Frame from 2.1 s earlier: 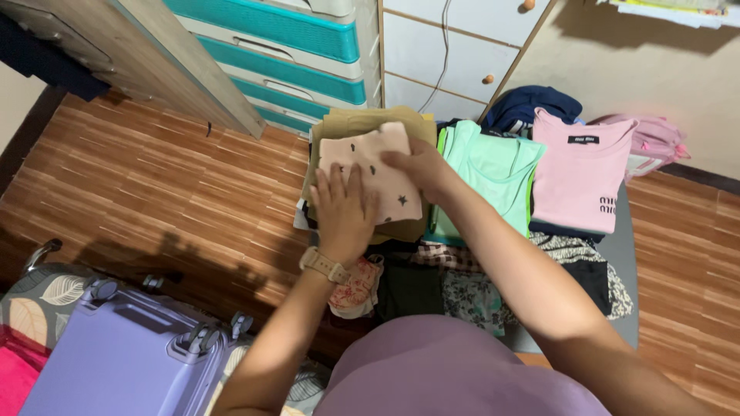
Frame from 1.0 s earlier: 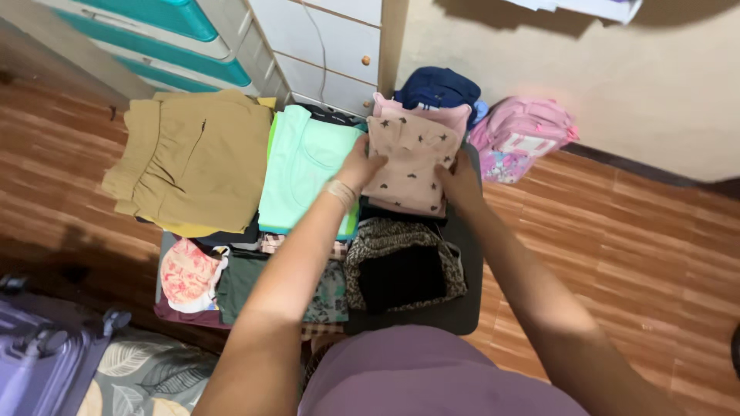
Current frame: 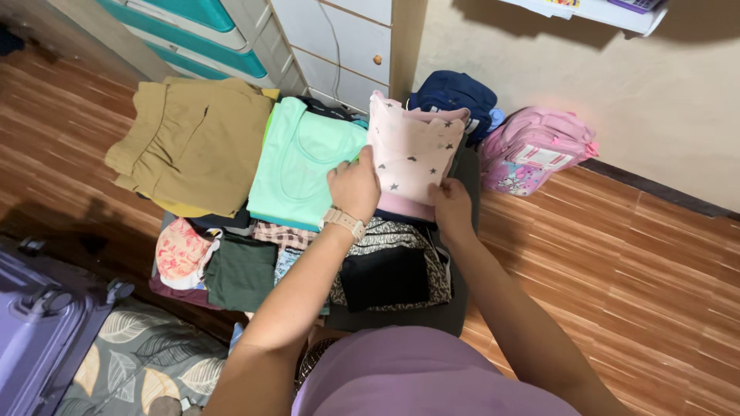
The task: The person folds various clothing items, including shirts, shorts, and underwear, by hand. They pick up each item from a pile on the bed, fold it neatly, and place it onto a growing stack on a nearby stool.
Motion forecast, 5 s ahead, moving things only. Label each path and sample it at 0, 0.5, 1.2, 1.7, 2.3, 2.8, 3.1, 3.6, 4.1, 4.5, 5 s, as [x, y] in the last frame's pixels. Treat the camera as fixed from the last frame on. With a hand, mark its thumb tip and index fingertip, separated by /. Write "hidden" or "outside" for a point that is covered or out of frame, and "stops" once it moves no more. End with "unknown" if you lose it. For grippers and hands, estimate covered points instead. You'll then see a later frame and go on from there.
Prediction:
red tank top: hidden hidden outside outside outside outside outside [64, 264] [361, 270] [375, 268] [147, 261]
left hand: [371, 167]/[367, 146] [387, 186]/[390, 159] [234, 350]/[223, 335] outside outside outside outside [46, 285]/[49, 252] [338, 326]/[352, 292] [372, 283]/[371, 251] [290, 326]/[308, 321]
right hand: [434, 182]/[436, 182] [417, 179]/[437, 154] unknown

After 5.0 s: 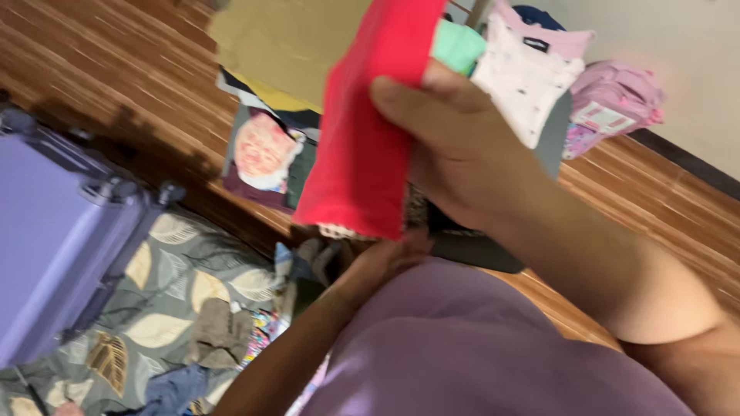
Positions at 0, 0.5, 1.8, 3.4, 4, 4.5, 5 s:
red tank top: [370, 121] [386, 166] [293, 144] [413, 60] [423, 57] [375, 72] [433, 28]
left hand: [401, 239]/[416, 238] [273, 143]/[311, 130] [302, 170]/[318, 155] [365, 57]/[359, 56] [396, 3]/outside [365, 170]/[351, 131] [271, 397]/[267, 399]
right hand: [390, 94]/[366, 78] [476, 170]/[465, 163] [300, 163]/[312, 149] [452, 76]/[472, 59] [490, 15]/[503, 1] [376, 69]/[389, 34] unknown

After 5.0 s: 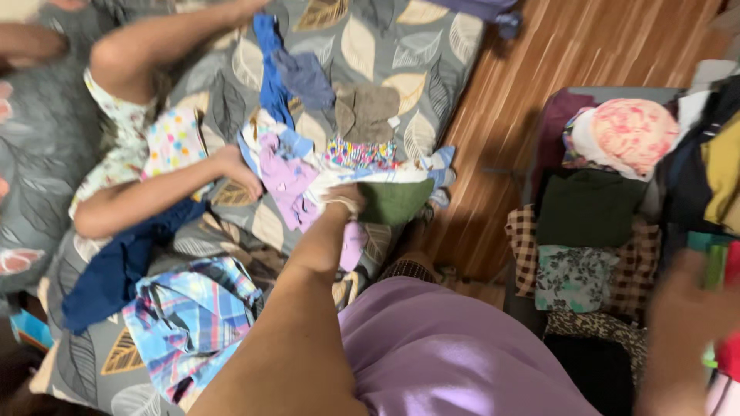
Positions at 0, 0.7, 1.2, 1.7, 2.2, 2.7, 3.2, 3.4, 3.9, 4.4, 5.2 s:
small brown towel: [367, 112] [367, 112] [442, 85] [717, 278] outside outside outside outside outside outside outside
multicolored patterned underwear: [360, 153] [360, 153] [391, 117] [426, 146] stops
left hand: [362, 207]/[356, 200] [364, 156]/[333, 149] [442, 127]/[435, 119] [702, 216]/[739, 204] outside outside outside outside outside outside [608, 340]/[631, 319]

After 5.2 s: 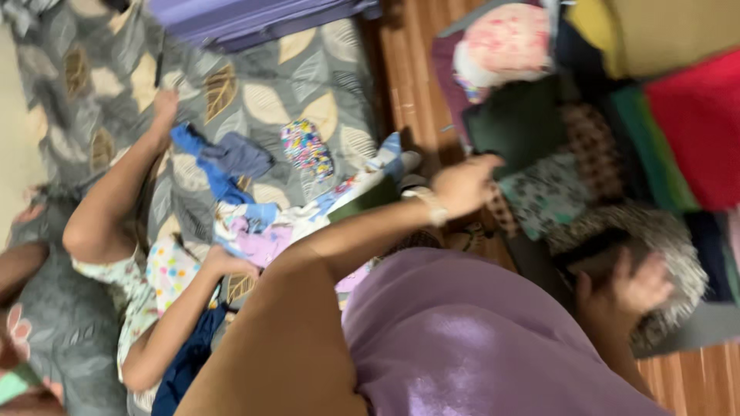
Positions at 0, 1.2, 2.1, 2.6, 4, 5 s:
small brown towel: [601, 268] [633, 288] stops
multicolored patterned underwear: [306, 150] [477, 121] outside [725, 294] [695, 280] [574, 195]
left hand: [487, 189]/[494, 163] [421, 150]/[430, 134] outside outside [664, 311]/[728, 312] [494, 145]/[507, 132]
right hand: [576, 275]/[623, 247] [492, 114]/[474, 105] outside outside outside [536, 217]/[554, 187]

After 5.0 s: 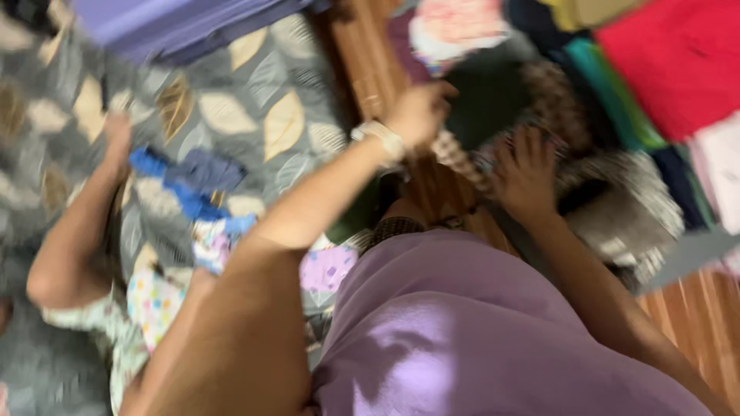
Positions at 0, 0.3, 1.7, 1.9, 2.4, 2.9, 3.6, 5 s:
multicolored patterned underwear: [523, 144] [504, 151] [510, 146] stops
small olive green towel: [356, 214] [356, 214] [523, 192] [522, 230] [551, 280] [573, 216] [545, 192] hidden
gray-blue briefs: [208, 171] [208, 171] [208, 171] [208, 171] [208, 171] [208, 171] [208, 171] [371, 68]
left hand: [436, 109]/[445, 95] [278, 173]/[274, 174] [521, 185]/[526, 176] [534, 220]/[538, 175] [560, 291]/[578, 255] [579, 199]/[575, 178] [367, 138]/[361, 138] [293, 94]/[277, 74]
right hand: [491, 171]/[500, 138] [480, 183]/[488, 147] [569, 209]/[568, 194] [578, 243]/[587, 222] [608, 329]/[615, 286] [641, 229]/[657, 221] [535, 209]/[558, 178] [345, 104]/[340, 18]

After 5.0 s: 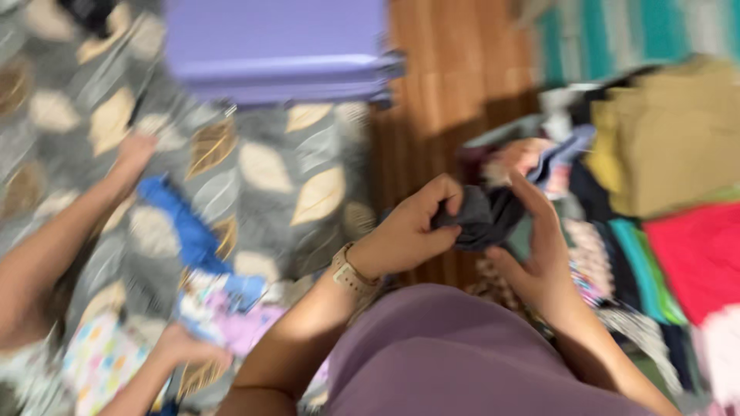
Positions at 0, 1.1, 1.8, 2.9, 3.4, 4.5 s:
gray-blue briefs: [491, 214] outside outside outside outside [530, 264]
left hand: [453, 233]/[447, 214] outside outside outside outside [270, 324]/[265, 319]
right hand: [493, 254]/[520, 189] outside outside outside outside [564, 311]/[571, 303]

